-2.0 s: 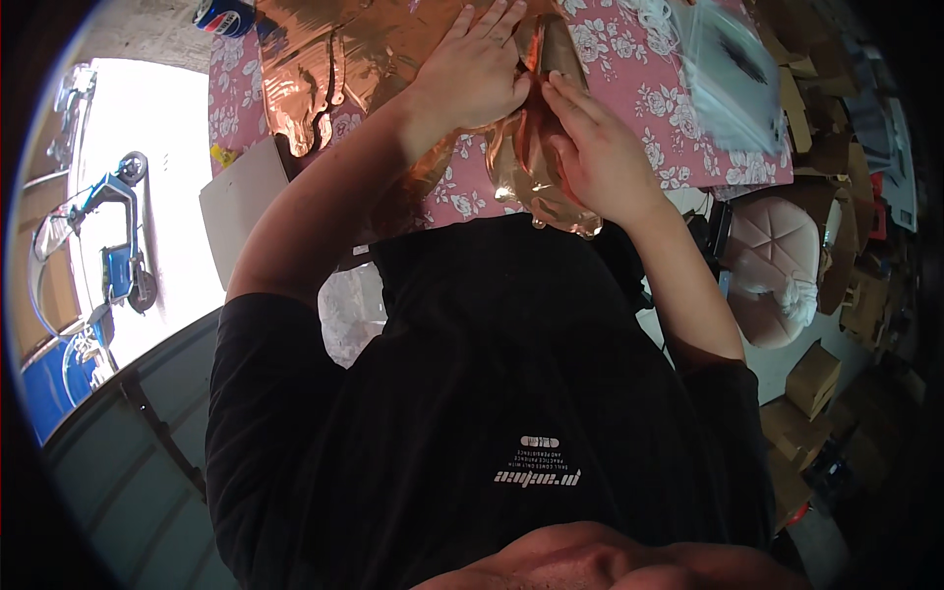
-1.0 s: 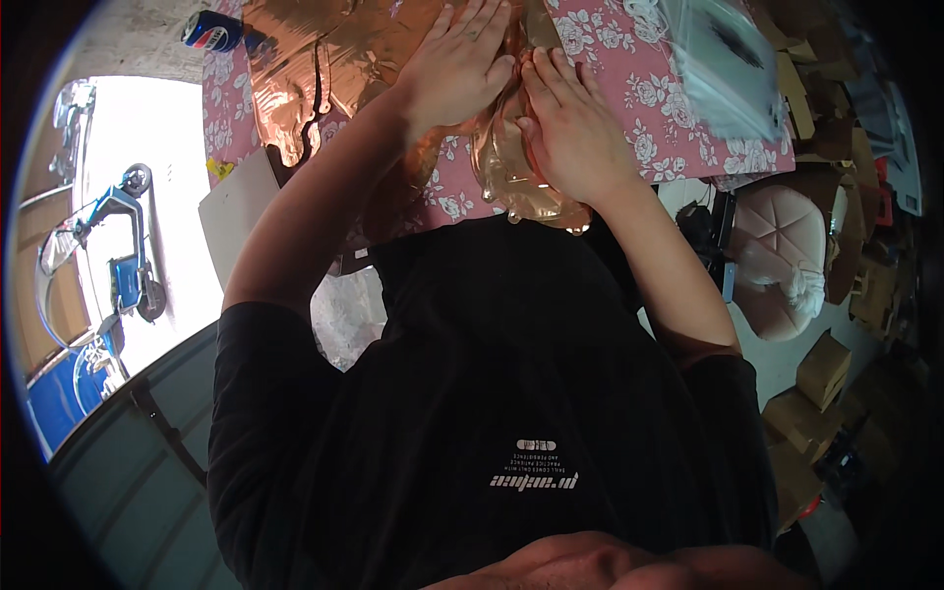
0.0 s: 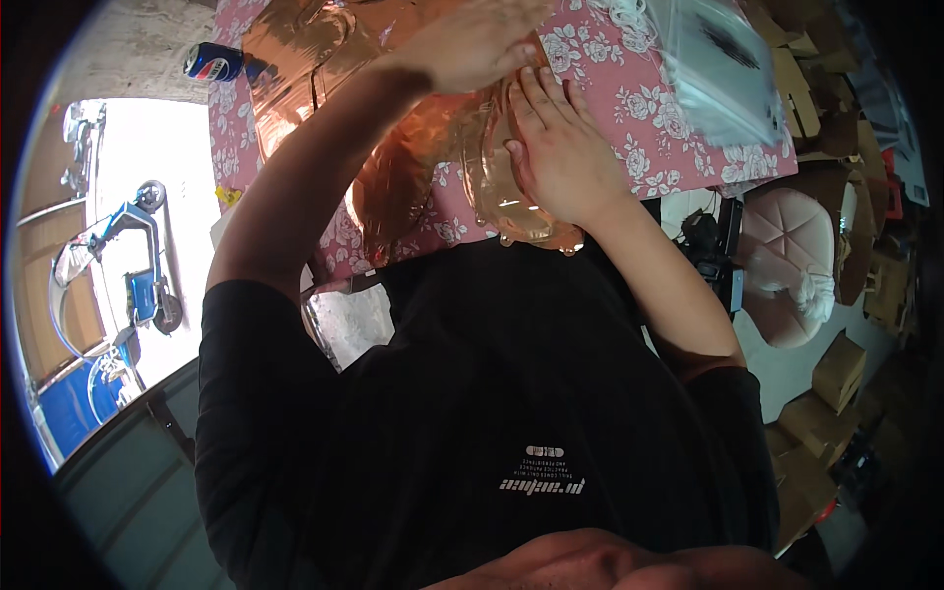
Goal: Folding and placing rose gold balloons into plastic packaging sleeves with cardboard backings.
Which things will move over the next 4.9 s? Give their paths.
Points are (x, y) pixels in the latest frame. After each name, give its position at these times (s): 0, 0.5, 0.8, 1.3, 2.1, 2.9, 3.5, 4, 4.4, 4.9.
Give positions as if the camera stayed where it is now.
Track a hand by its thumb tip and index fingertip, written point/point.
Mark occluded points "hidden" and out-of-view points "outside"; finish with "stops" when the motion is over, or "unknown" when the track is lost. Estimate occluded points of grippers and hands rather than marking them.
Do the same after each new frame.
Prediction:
rose gold foil balloon: (472, 112) (462, 106) (438, 107) (438, 103) (445, 108) (457, 90) (489, 103) (505, 108) (515, 120) (511, 119)
left hand: (527, 47)/outside (450, 64)/(435, 30) (378, 152)/(342, 154) (381, 137)/(357, 130) (386, 112)/(373, 92) (426, 53)/(384, 53) (478, 97)/(475, 120) (495, 126)/(492, 67) (501, 125)/(498, 54) (490, 138)/(473, 73)

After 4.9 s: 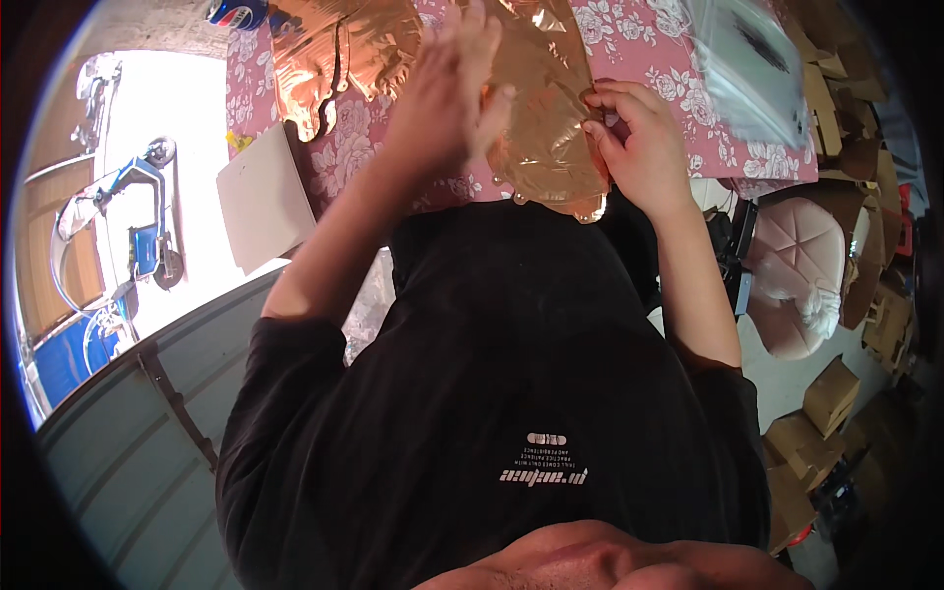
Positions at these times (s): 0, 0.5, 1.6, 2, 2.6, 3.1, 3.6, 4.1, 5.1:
rose gold foil balloon: (538, 81) (524, 58) (514, 27) (516, 41) (558, 116) (535, 125) stops
grey cardboard backing card: (265, 198) (265, 198) (252, 207) (244, 213) (495, 38) (507, 37) (524, 37) (532, 37) (534, 39)
right hand: (595, 125)/(596, 101) (599, 121)/(599, 99) (310, 246)/(315, 236) (297, 231)/(304, 215) (593, 66)/(572, 56) (594, 77)/(571, 67) (588, 77)/(569, 63) (605, 106)/(595, 72) (604, 125)/(576, 112)

